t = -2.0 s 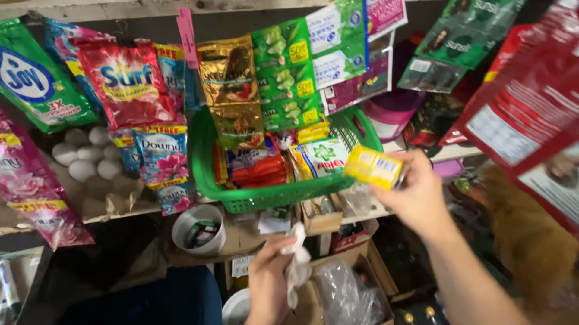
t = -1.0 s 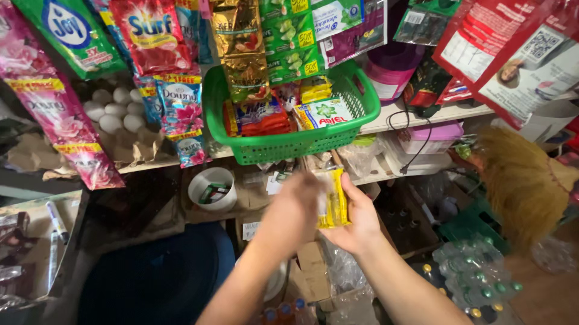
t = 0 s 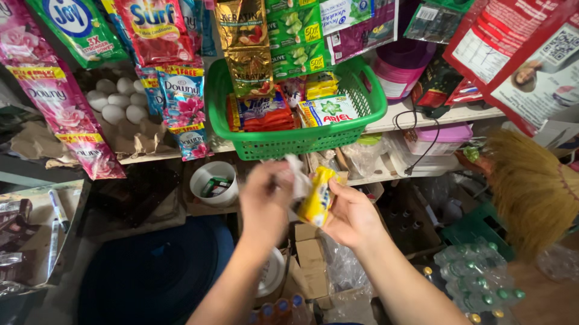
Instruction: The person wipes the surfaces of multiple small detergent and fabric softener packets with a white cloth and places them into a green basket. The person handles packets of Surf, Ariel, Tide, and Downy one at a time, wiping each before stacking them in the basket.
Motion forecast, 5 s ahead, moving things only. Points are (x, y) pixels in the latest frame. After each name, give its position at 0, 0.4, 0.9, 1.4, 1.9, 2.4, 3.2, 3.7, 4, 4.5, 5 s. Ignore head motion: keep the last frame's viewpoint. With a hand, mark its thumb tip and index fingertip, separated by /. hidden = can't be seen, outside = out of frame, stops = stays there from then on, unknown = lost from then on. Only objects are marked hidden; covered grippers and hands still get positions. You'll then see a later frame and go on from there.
yellow Surf packet: (318, 196) (320, 194) (322, 179) (319, 194) (314, 212) (348, 112) hidden hidden hidden hidden hidden
white cloth: (298, 177) (298, 162) (334, 202) (295, 195) (304, 195) (272, 200) (267, 216) (270, 215) (255, 210) (248, 242) (166, 185)
left hand: (288, 182)/(287, 171) (304, 184)/(307, 172) (316, 212)/(325, 200) (290, 201)/(296, 186) (297, 201)/(303, 190) (267, 201)/(266, 194) (262, 217)/(260, 209) (266, 215)/(264, 208) (247, 205)/(248, 197) (240, 227)/(242, 223) (150, 177)/(153, 176)
right hand: (334, 179)/(313, 177) (344, 171)/(319, 171) (346, 169)/(313, 174) (328, 191)/(318, 173) (322, 197)/(313, 189) (350, 111)/(356, 96) (335, 70)/(331, 58) (312, 68)/(306, 54) (300, 112)/(303, 104) (252, 100)/(252, 87) (257, 120)/(261, 120)

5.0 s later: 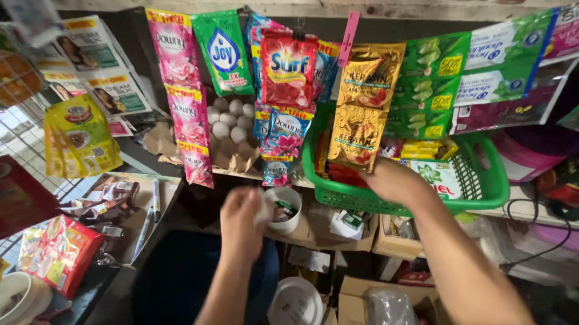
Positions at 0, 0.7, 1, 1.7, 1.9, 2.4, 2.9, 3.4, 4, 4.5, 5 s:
white cloth: (264, 209) (266, 162) (274, 113) (317, 169) (302, 148) (264, 93) (310, 77) (321, 86) (314, 63) (355, 68) (404, 103)
blue Downy sachet strip: (285, 135) (293, 148) (296, 155) (300, 149) (304, 154) (308, 140) stops
red Surf sachet: (289, 70) (289, 70) (289, 70) (289, 70) (289, 70) (297, 74) (299, 58) (295, 62) (303, 59) (305, 69) (305, 69)
gold Keratin sachet strip: (365, 107) (365, 107) (365, 107) (365, 107) (365, 107) (365, 107) (365, 107) (365, 107) (365, 107) (374, 96) (376, 112)
left hand: (254, 198)/(256, 197) (271, 145)/(273, 140) (279, 123)/(269, 111) (310, 170)/(318, 162) (284, 143)/(292, 131) (261, 87)/(264, 75) (305, 84)/(305, 81) (310, 97)/(321, 94) (304, 69)/(306, 52) (353, 72)/(364, 66) (389, 116)/(407, 112)
right hand: (361, 170)/(362, 170) (301, 138)/(297, 132) (309, 135)/(291, 133) (327, 121)/(289, 124) (330, 121)/(298, 118) (316, 107)/(307, 106) (314, 93)/(313, 84) (319, 99)/(312, 85) (324, 107)/(322, 92) (378, 114)/(389, 98) (433, 89)/(375, 94)

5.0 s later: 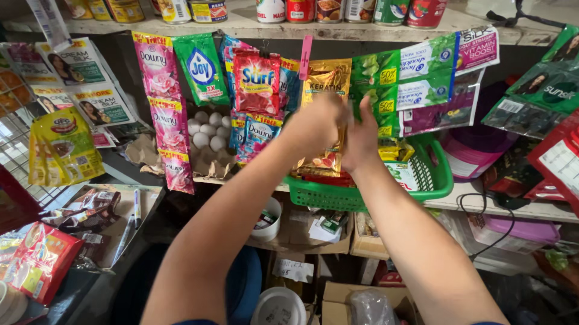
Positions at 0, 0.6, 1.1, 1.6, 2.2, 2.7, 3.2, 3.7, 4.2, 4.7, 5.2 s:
white cloth: (345, 108) (326, 56) (328, 106) (333, 151) (324, 142) (339, 153) (342, 143) (366, 87) (399, 107) (389, 108) (362, 95)
gold Keratin sachet strip: (324, 117) (327, 119) (330, 118) (329, 113) (331, 115) (334, 115) (343, 111) stops
green Palmolive sachet strip: (376, 92) (376, 92) (376, 92) (376, 92) (376, 92) (376, 92) (376, 92) (373, 101) (382, 101) (383, 106) (382, 106)
left hand: (333, 120)/(348, 116) (329, 69)/(333, 64) (327, 116)/(332, 112) (325, 157)/(337, 151) (323, 155)/(328, 152) (338, 155)/(351, 148) (340, 151)/(348, 142) (364, 92)/(368, 91) (386, 121)/(403, 105) (376, 124)/(390, 107) (358, 112)/(369, 103)
right hand: (368, 96)/(324, 103) (372, 103)/(328, 103) (373, 109)/(321, 113) (373, 114)/(318, 120) (373, 118)/(315, 123) (374, 124)/(325, 130) (371, 134)/(375, 128) (382, 116)/(392, 120) (432, 98)/(380, 104) (441, 101)/(382, 102) (440, 99)/(381, 99)

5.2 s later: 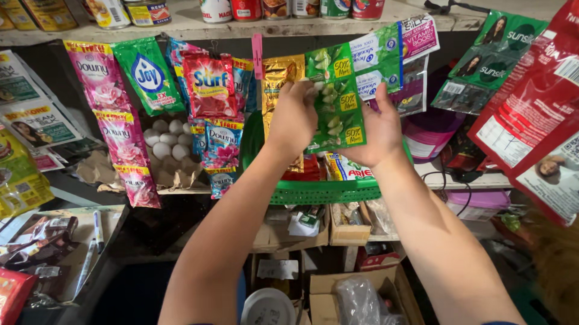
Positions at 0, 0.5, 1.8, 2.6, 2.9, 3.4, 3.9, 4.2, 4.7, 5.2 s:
white cloth: (314, 88) (323, 73) (368, 59) (367, 34) (408, 73) (386, 53) (388, 50) (404, 95) (402, 109) (395, 115)
Head & Shoulders sachet strip: (376, 61) (376, 61) (385, 67) (389, 68) (385, 63) (387, 68) (387, 68) (380, 63) (376, 67) (376, 67)
left hand: (312, 105)/(322, 96) (320, 89)/(330, 72) (364, 72)/(374, 63) (367, 64)/(379, 44) (394, 91)/(406, 77) (377, 86)/(389, 62) (382, 74)/(395, 54) (398, 110)/(398, 93) (395, 116)/(395, 112) (388, 121)/(396, 112)
right hand: (385, 86)/(332, 91) (379, 83)/(332, 86) (382, 103)/(385, 87) (386, 107)/(393, 85) (391, 106)/(398, 82) (386, 111)/(395, 85) (384, 118)/(403, 99) (395, 98)/(379, 92) (395, 115)/(397, 92) (404, 112)/(403, 106)

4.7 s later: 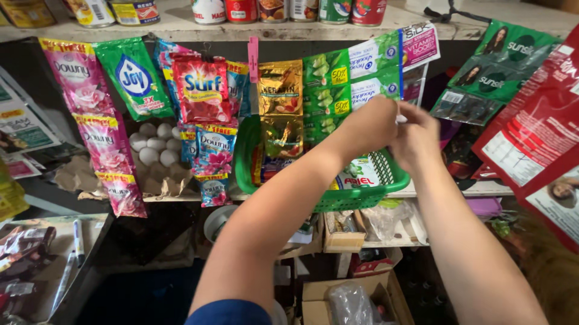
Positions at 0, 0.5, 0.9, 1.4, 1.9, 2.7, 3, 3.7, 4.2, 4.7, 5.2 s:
white cloth: (399, 117) (393, 124) (421, 108) (433, 125) (438, 139) (192, 176) (167, 179) (112, 83) (96, 66) (113, 58) (125, 80)
magenta Cream Silk sachet strip: (417, 70) (411, 87) (416, 88) (413, 97) (417, 96) (253, 120) stops
green Joy sachet: (135, 79) (135, 79) (135, 79) (135, 79) (135, 79) (135, 79) (135, 79) (135, 90) (136, 89) (142, 89) (141, 86)
left hand: (392, 124)/(392, 120) (385, 130)/(394, 120) (416, 124)/(424, 111) (429, 149)/(437, 131) (432, 150)/(443, 135) (192, 180)/(189, 167) (170, 185)/(166, 173) (109, 94)/(102, 75) (98, 72)/(97, 57) (112, 63)/(111, 41) (120, 85)/(126, 68)
right hand: (392, 122)/(394, 99) (400, 119)/(399, 113) (442, 102)/(406, 101) (466, 108)/(418, 109) (469, 115)/(418, 121) (238, 154)/(232, 145) (172, 144)/(173, 125) (151, 99)/(137, 94) (164, 100)/(149, 91) (166, 102)/(157, 92) (167, 101)/(154, 89)

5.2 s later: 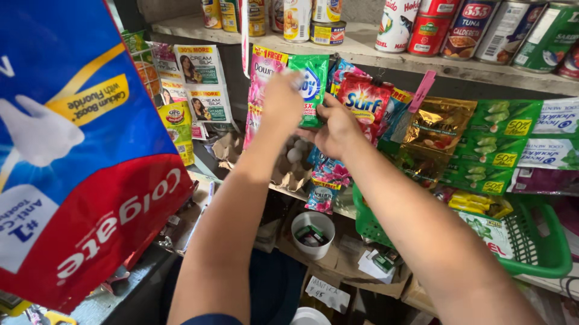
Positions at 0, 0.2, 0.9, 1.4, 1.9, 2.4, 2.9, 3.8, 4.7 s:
white cloth: (299, 81) (314, 106) (257, 158) (228, 143) (229, 154) (230, 171) (236, 189) (236, 193) (275, 70)
pink Downy sachet strip: (259, 101) (259, 101) (259, 122) (252, 130) (252, 136) (252, 137) (252, 139) (258, 140) (257, 136)
left hand: (294, 85)/(302, 72) (306, 111)/(315, 100) (254, 164)/(258, 152) (225, 151)/(230, 136) (232, 161)/(236, 153) (230, 177)/(232, 162) (235, 201)/(233, 186) (232, 198)/(238, 192) (256, 83)/(262, 70)
right hand: (320, 105)/(312, 93) (319, 106)/(313, 93) (274, 140)/(276, 131) (257, 143)/(255, 140) (262, 135)/(242, 140) (258, 140)/(239, 146) (259, 144)/(243, 143) (263, 140)/(247, 141) (253, 145)/(257, 132)

